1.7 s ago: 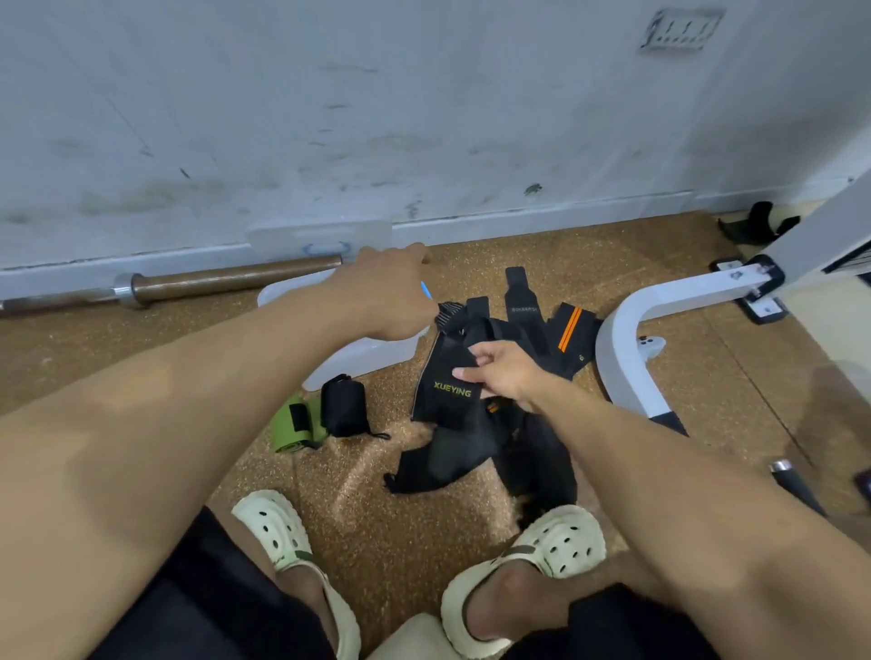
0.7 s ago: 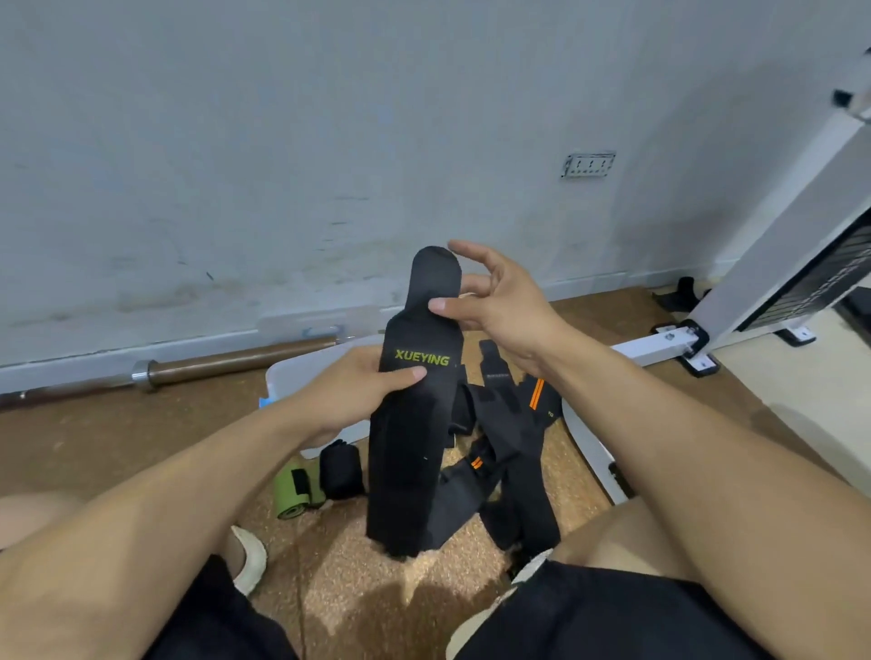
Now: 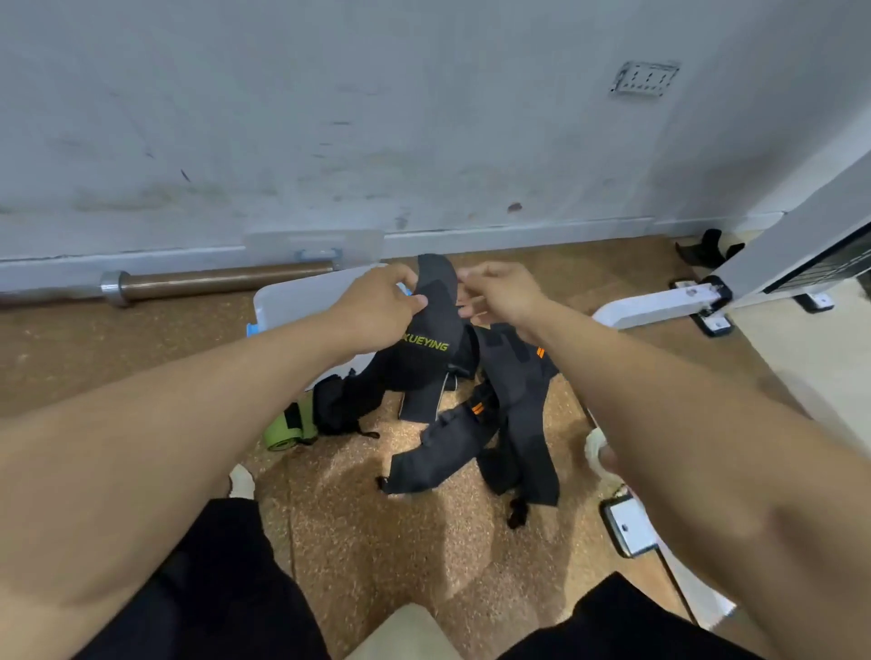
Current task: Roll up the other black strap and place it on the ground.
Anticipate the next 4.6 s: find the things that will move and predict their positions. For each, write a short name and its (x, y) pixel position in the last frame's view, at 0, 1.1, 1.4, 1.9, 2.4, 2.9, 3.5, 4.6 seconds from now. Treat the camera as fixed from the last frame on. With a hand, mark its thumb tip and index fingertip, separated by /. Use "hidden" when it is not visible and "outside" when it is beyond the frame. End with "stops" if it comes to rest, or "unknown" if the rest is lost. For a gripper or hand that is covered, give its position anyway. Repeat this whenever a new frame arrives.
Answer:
black strap with orange stripes: (446, 446) (471, 403) (520, 347) (547, 274) (594, 188) (558, 235) (491, 364) (460, 437)
left hand: (424, 297)/(419, 303) (425, 302)/(417, 311) (418, 297)/(414, 302) (420, 295)/(416, 302) (420, 296)/(415, 299) (424, 296)/(422, 300) (401, 306)/(399, 309) (410, 294)/(405, 299)
right hand: (462, 277)/(459, 286) (488, 379)/(496, 391) (526, 310)/(515, 323) (562, 219)/(542, 228) (634, 95)/(615, 94) (650, 140)/(632, 151) (525, 396)/(537, 368) (484, 360)/(484, 367)

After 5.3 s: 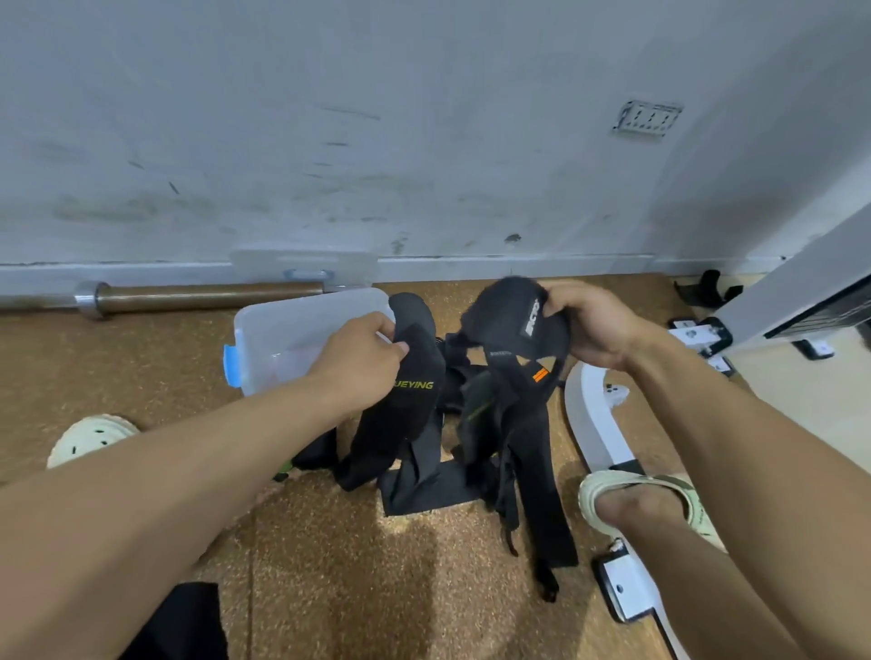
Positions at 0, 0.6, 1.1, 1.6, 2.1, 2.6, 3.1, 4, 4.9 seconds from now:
black XUEYING wrist strap: (404, 388) (400, 395) (404, 385) (398, 325) (429, 323) (457, 353) (470, 362) (446, 366) (431, 367)
black XUEYING wrist strap: (479, 415) (443, 466) (431, 448) (511, 283) (493, 334) (540, 327) (499, 294) (511, 378) (507, 374)
black strap with white logo: (514, 320) (475, 385) (498, 392) stops
left hand: (403, 338)/(397, 346) (394, 358)/(386, 366) (400, 341)/(390, 349) (396, 273)/(401, 278) (440, 256)/(447, 261) (465, 291)/(477, 295) (470, 302)/(469, 306) (459, 319)/(416, 251) (434, 299)/(388, 236)
right hand: (544, 317)/(506, 315) (471, 426)/(468, 424) (433, 450)/(441, 444) (506, 282)/(492, 234) (500, 286)/(484, 268) (553, 269)/(531, 254) (507, 296)/(503, 298) (497, 287)/(488, 291) (478, 321)/(471, 335)

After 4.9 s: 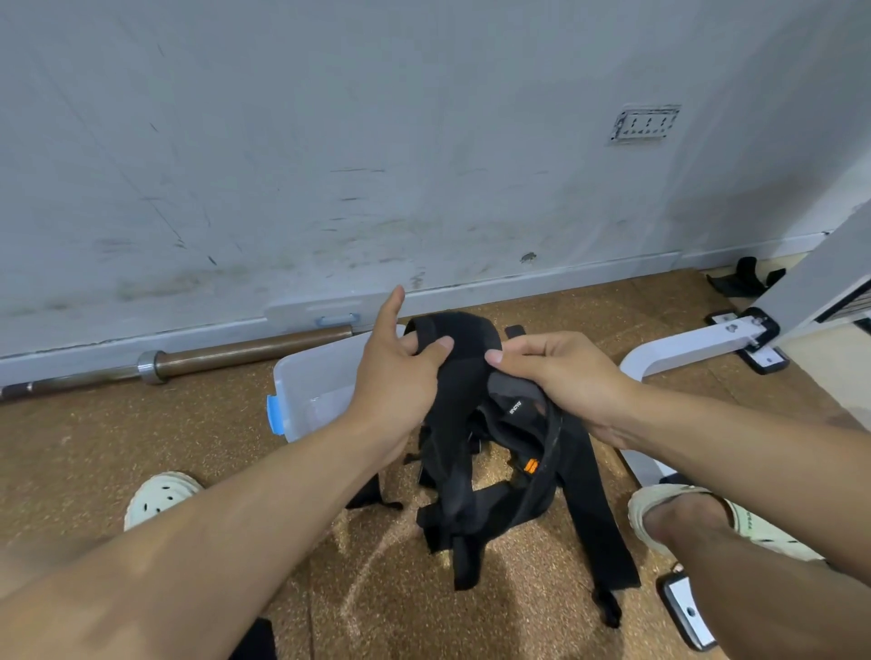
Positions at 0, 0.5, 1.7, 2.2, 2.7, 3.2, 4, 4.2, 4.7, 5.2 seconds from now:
black XUEYING wrist strap: (452, 401) (470, 413) (471, 428) (467, 438) (413, 518) stops
black XUEYING wrist strap: (524, 401) (462, 348) (471, 374) (467, 372) (463, 422) (513, 436) (480, 393) (479, 391) (470, 394) (493, 390)
left hand: (447, 337)/(398, 283) (449, 351)/(404, 291) (471, 349)/(430, 302) (466, 353)/(421, 296) (448, 316)/(446, 304) (464, 349)/(454, 336) (501, 364)/(494, 339) (497, 360)/(492, 337) (477, 335)/(482, 329) (492, 310)/(498, 317)
right hand: (489, 354)/(485, 367) (486, 359)/(486, 355) (482, 351)/(508, 339) (479, 358)/(516, 340) (494, 400)/(472, 362) (536, 460)/(530, 461) (507, 385)/(488, 378) (506, 373)/(487, 377) (501, 382)/(490, 317) (502, 338)/(511, 322)

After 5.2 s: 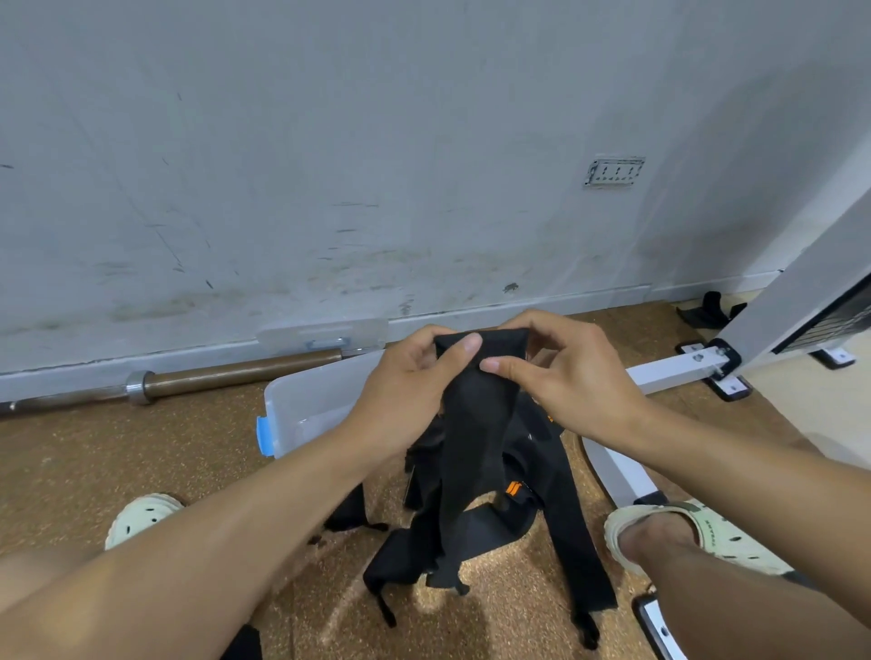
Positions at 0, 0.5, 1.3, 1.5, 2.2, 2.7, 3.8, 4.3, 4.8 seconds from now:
black XUEYING wrist strap: (406, 547) (406, 547) (406, 547) (406, 547) (404, 525) (416, 509) (458, 427) (458, 423) (452, 410)
black XUEYING wrist strap: (476, 408) (464, 385) (482, 404) (485, 405) (470, 412) (479, 405) (470, 391) (470, 386) (458, 385)
left hand: (476, 338)/(481, 344) (478, 344)/(476, 309) (489, 358)/(495, 365) (492, 355)/(506, 372) (474, 400)/(474, 361) (474, 347)/(496, 365) (470, 373)/(469, 337) (474, 345)/(496, 357) (468, 371)/(465, 344)
right hand: (485, 362)/(492, 349) (498, 355)/(494, 304) (492, 373)/(502, 357) (501, 376)/(505, 359) (491, 398)/(485, 365) (491, 381)/(497, 355) (497, 380)/(494, 357) (485, 377)/(503, 359) (493, 376)/(494, 336)

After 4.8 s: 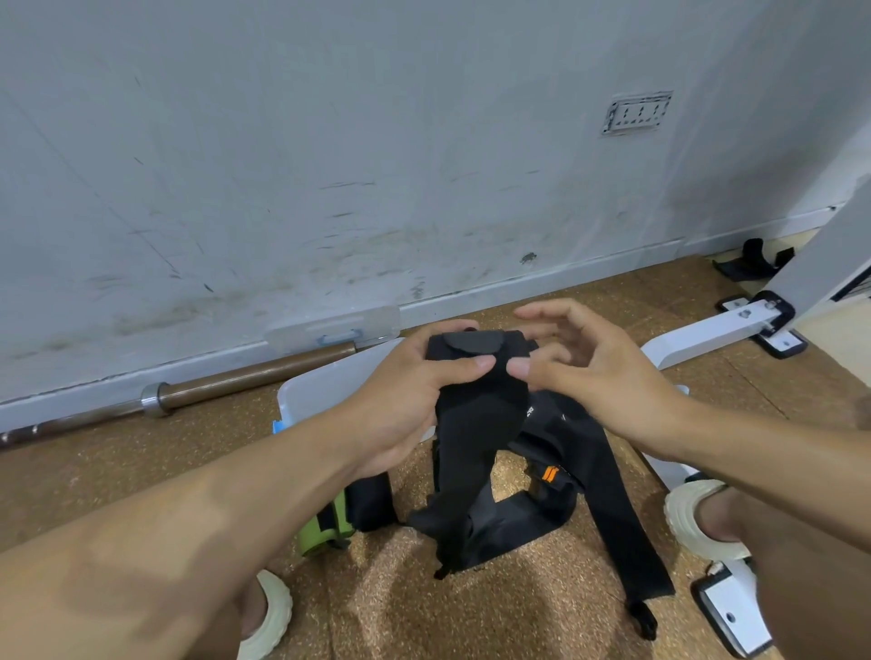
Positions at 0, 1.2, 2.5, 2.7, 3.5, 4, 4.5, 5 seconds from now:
black XUEYING wrist strap: (476, 401) (491, 421) (475, 397) (475, 401) (474, 383) (487, 381) (488, 379) (482, 381)
left hand: (489, 364)/(483, 330) (492, 347)/(487, 343) (483, 348)/(452, 312) (485, 356)/(451, 314) (479, 401)/(465, 295) (493, 411)/(485, 349) (491, 352)/(497, 344) (492, 390)/(473, 310)
right hand: (521, 369)/(517, 318) (520, 385)/(518, 343) (496, 378)/(510, 377) (497, 378)/(521, 385) (517, 333)/(484, 359) (504, 373)/(502, 334) (508, 398)/(505, 344) (508, 378)/(490, 344)

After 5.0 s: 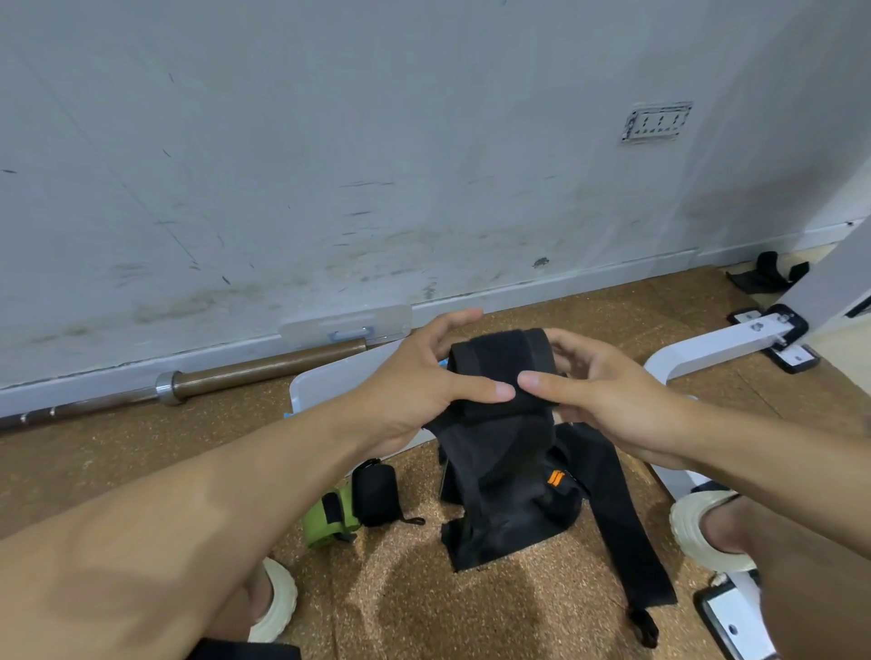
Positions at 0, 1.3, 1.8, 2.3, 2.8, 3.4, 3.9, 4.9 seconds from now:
black XUEYING wrist strap: (499, 381) (499, 362) (505, 364) (503, 360) (500, 357) (508, 375) (483, 398) (457, 399)
black XUEYING wrist strap: (501, 374) (500, 358) (508, 356) (503, 360) (500, 357) (508, 375) (483, 398) (457, 394)
left hand: (509, 391)/(491, 312) (506, 376)/(447, 298) (498, 368)/(485, 327) (489, 336)/(500, 335) (498, 381)/(461, 295) (498, 388)/(471, 337) (480, 412)/(468, 384) (471, 451)/(462, 398)
right hand: (525, 379)/(507, 346) (539, 351)/(515, 326) (529, 374)/(531, 309) (525, 392)/(523, 334) (531, 342)/(493, 354) (520, 418)/(514, 343) (498, 433)/(494, 346) (484, 424)/(482, 364)

